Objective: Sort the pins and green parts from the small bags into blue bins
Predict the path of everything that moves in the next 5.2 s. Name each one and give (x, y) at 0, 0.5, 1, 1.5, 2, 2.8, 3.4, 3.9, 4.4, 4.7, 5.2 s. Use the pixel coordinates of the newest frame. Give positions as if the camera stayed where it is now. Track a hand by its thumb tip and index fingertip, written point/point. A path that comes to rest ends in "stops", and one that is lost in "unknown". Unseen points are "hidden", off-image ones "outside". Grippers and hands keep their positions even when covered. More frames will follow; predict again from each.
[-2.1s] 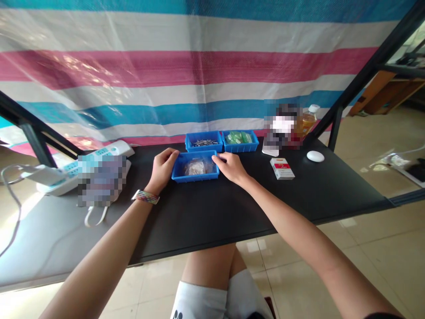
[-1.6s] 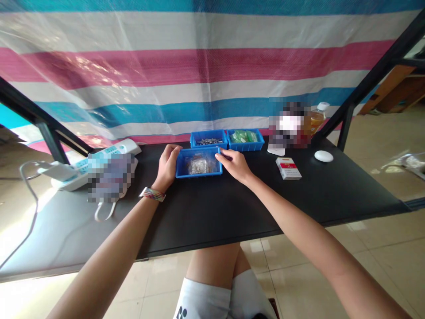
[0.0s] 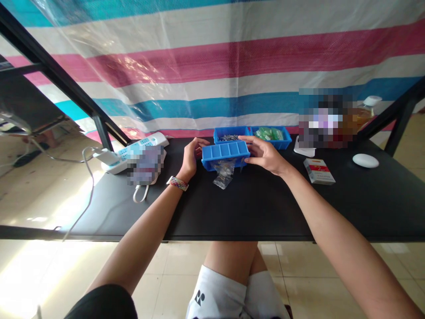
blue plastic bin: (225, 154) (228, 150) (224, 141) (190, 130) (193, 134) (192, 135) (191, 138) stops
blue plastic bin: (231, 134) (231, 134) (231, 134) (231, 134) (231, 134) (231, 134) (231, 134) (231, 134) (235, 141) (234, 146) (232, 149)
bunch of metal pins: (229, 138) (229, 138) (229, 138) (229, 138) (229, 138) (229, 138) (229, 138) (229, 138) (229, 145) (232, 148) (231, 151)
smartphone with lit screen: (324, 122) (324, 122) (324, 122) (324, 122) (322, 124) (336, 126) stops
left hand: (196, 137)/(207, 146) (203, 143)/(209, 141) (207, 144)/(206, 139) (174, 134)/(175, 140) stops
right hand: (244, 162)/(239, 140) (245, 158)/(242, 143) (243, 150)/(245, 135) (265, 132)/(266, 137) (332, 125)/(327, 126) (361, 118)/(334, 119) (348, 129)/(339, 132) (251, 146)/(244, 140) (241, 148)/(241, 153) (248, 148)/(253, 154) (246, 153)/(251, 157)

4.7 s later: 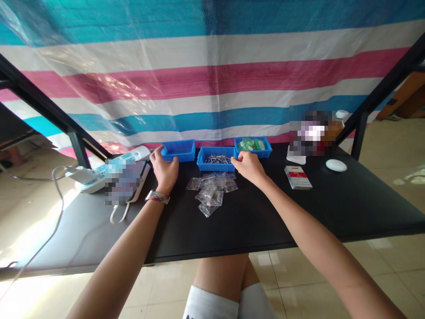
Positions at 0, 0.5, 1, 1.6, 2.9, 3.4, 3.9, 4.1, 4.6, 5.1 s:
blue plastic bin: (216, 159) (215, 162) (214, 159) (256, 162) (238, 168) (233, 145) (216, 149) (211, 150) (210, 149) (213, 151)
bunch of metal pins: (217, 159) (217, 163) (215, 162) (253, 165) (230, 191) (227, 191) stops
left hand: (176, 160)/(166, 146) (191, 157)/(192, 166) (197, 157)/(196, 163) (232, 206)/(238, 183) (233, 205)/(233, 189) (234, 216)/(234, 190) (233, 204)/(237, 187) (232, 202)/(235, 187) (215, 177)/(220, 174) (195, 164)/(192, 152)
right hand: (233, 159)/(238, 165) (231, 164)/(236, 168) (229, 162)/(236, 155) (265, 176)/(274, 160) (256, 187)/(246, 174) (245, 147)/(250, 133) unknown

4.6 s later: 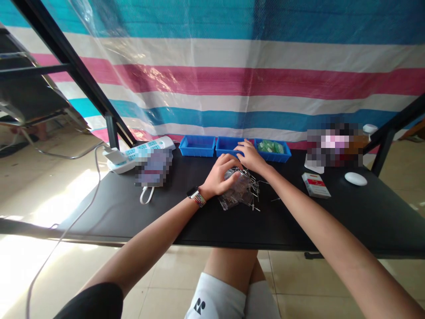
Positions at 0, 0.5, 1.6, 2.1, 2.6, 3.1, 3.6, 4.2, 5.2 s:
blue plastic bin: (272, 150) (272, 150) (273, 150) (274, 151) (275, 153) (276, 154) (277, 164) (277, 160) (274, 143)
pile of small green bags: (271, 147) (271, 147) (272, 147) (273, 149) (274, 150) (275, 152) (274, 163) (263, 178) (268, 177)
left hand: (240, 172)/(242, 170) (215, 158)/(214, 147) (220, 161)/(223, 147) stops
right hand: (238, 154)/(232, 152) (239, 154)/(232, 153) (284, 147)/(281, 141) unknown

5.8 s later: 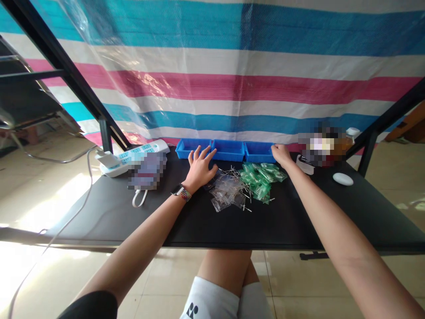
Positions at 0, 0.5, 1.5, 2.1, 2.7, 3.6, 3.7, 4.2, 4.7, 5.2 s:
pile of small clear bags: (226, 191) (226, 191) (231, 200) (227, 197) (227, 189) (225, 178) (226, 178) (228, 182) (227, 185) (222, 189)
bunch of metal pins: (243, 192) (243, 192) hidden hidden hidden (226, 190) (228, 190) (228, 190) (225, 196) (223, 200)
pile of small green bags: (261, 180) (261, 180) (246, 182) (246, 183) (241, 180) (242, 181) (242, 182) (244, 181) (237, 184) (234, 182)
left hand: (216, 166)/(217, 150) (216, 164)/(216, 148) (243, 180)/(238, 172) (221, 215)/(234, 175) (235, 184)/(237, 171) (221, 161)/(220, 157) (219, 164)/(218, 158) (221, 189)/(222, 165) (233, 191)/(225, 168) (222, 181)/(216, 166)

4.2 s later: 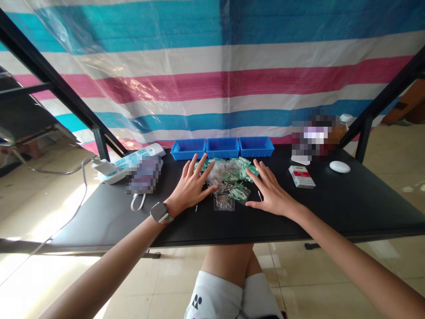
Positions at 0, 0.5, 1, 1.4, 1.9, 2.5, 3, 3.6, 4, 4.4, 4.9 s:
pile of small clear bags: (224, 180) (223, 182) (219, 187) (221, 189) (221, 190) (220, 196) (218, 199) (221, 197) (214, 197) stops
bunch of metal pins: (224, 188) (222, 193) (219, 198) (218, 201) (210, 204) (214, 205) stops
pile of small green bags: (239, 177) (233, 180) (230, 179) (232, 183) (237, 183) (231, 180) (226, 177) (239, 185) stops
left hand: (217, 187)/(216, 163) (229, 188)/(220, 166) (217, 179)/(211, 164) (218, 184)/(212, 170) (214, 176)/(216, 164) (213, 177)/(211, 170) (223, 232)/(233, 202) (232, 206)/(236, 182) (209, 156)/(205, 142) (211, 152)/(209, 149) (213, 152)/(210, 152)
right hand: (246, 203)/(247, 168) (233, 184)/(229, 162) (230, 186)/(224, 166) (228, 186)/(222, 167) (242, 221)/(234, 187) (234, 202)/(227, 178) (235, 190)/(231, 169) (223, 153)/(220, 151) (228, 151)/(230, 143) (232, 149)/(235, 143) (234, 152)/(234, 145)

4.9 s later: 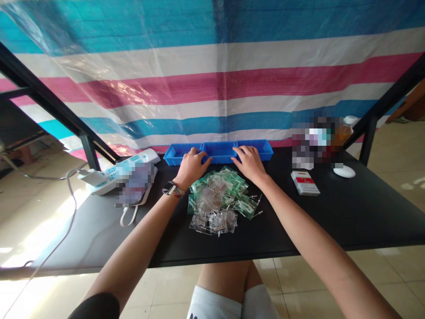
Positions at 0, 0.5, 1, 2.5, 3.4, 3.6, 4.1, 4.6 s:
pile of small clear bags: (213, 207) (213, 207) (213, 207) (226, 202) (224, 206) stops
pile of small green bags: (236, 192) (236, 192) (236, 192) (235, 186) (244, 198) stops
left hand: (211, 159)/(208, 158) (209, 160)/(210, 154) (207, 160)/(209, 157) (233, 206)/(232, 179) (225, 179)/(226, 179) (224, 180)/(224, 181) (221, 178)/(222, 173) (224, 179)/(222, 175)
right hand: (233, 158)/(233, 149) (234, 158)/(233, 149) (234, 158)/(233, 149) (234, 191)/(227, 177) (228, 179)/(229, 179) (231, 178)/(228, 180) (226, 177)/(224, 174) (226, 177)/(226, 175)

